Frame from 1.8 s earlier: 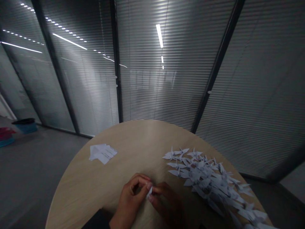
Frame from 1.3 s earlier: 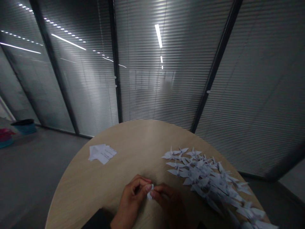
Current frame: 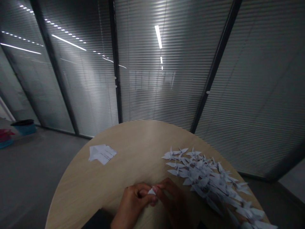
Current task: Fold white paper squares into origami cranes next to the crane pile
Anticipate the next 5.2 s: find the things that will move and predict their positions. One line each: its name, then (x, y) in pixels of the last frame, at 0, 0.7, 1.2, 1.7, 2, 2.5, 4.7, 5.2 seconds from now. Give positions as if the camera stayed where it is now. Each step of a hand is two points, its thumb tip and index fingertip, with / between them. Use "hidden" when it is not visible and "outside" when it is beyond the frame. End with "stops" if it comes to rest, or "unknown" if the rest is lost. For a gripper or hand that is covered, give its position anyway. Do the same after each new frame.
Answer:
white origami paper crane: (152, 191) (153, 187) (154, 186) (152, 188) (152, 187) (154, 185) stops
left hand: (156, 195)/(155, 196) (153, 189)/(156, 186) (154, 189)/(157, 185) (152, 185)/(153, 188) (149, 183)/(151, 175) (152, 183)/(152, 176) (150, 183)/(151, 183) (150, 183)/(150, 183)
right hand: (155, 185)/(155, 194) (156, 183)/(154, 193) (157, 184)/(155, 193) (154, 185)/(153, 193) (155, 184)/(153, 191) (157, 182)/(159, 188) unknown

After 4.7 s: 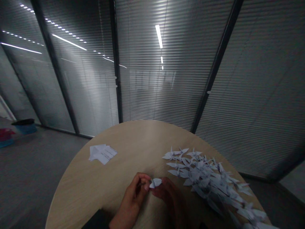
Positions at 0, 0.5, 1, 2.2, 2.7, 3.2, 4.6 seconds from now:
white origami paper crane: (155, 183) (156, 183) (153, 182) (151, 185) (150, 184) (151, 185) (149, 190)
left hand: (150, 183)/(151, 183) (150, 183)/(150, 184) (152, 183)/(151, 183) (149, 184)/(148, 187) (149, 182)/(147, 187) (149, 184)/(147, 189) (149, 180)/(146, 185)

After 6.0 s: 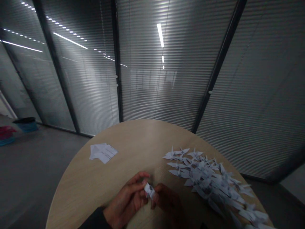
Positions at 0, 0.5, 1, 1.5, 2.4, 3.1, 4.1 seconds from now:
white origami paper crane: (150, 190) (158, 189) (157, 191) (157, 188) (158, 190) (157, 184) (148, 197)
left hand: (148, 183)/(148, 176) (159, 193)/(158, 200) (157, 198)/(157, 204) (153, 192)/(152, 199) (157, 196)/(157, 202) (156, 188)/(153, 183) (152, 186)/(151, 191)
right hand: (154, 193)/(154, 204) (162, 184)/(160, 197) (163, 189)/(157, 187) (161, 189)/(156, 181) (166, 183)/(163, 201) (162, 184)/(161, 182) (155, 190)/(153, 195)

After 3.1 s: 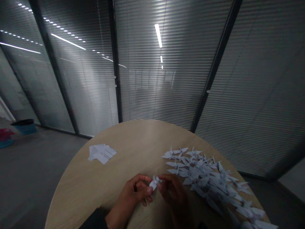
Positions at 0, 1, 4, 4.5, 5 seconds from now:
white origami paper crane: (155, 183) (147, 196) (149, 198) stops
left hand: (154, 187)/(151, 182) (150, 186)/(149, 190) (152, 188)/(152, 192) stops
right hand: (160, 183)/(159, 181) (154, 190)/(152, 195) (159, 188)/(155, 193) (159, 189)/(153, 193) (159, 190)/(152, 191)

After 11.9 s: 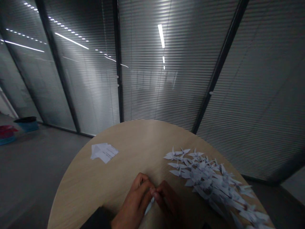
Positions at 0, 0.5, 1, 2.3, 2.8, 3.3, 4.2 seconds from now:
white origami paper crane: (151, 204) (152, 203) (153, 200) (158, 187) (160, 186) (159, 188) (156, 182)
left hand: (155, 189)/(158, 198) (155, 188)/(157, 197) (155, 188)/(157, 195) (157, 186)/(153, 178) (155, 186)/(151, 176) (153, 184)/(152, 178) (150, 181)/(148, 172)

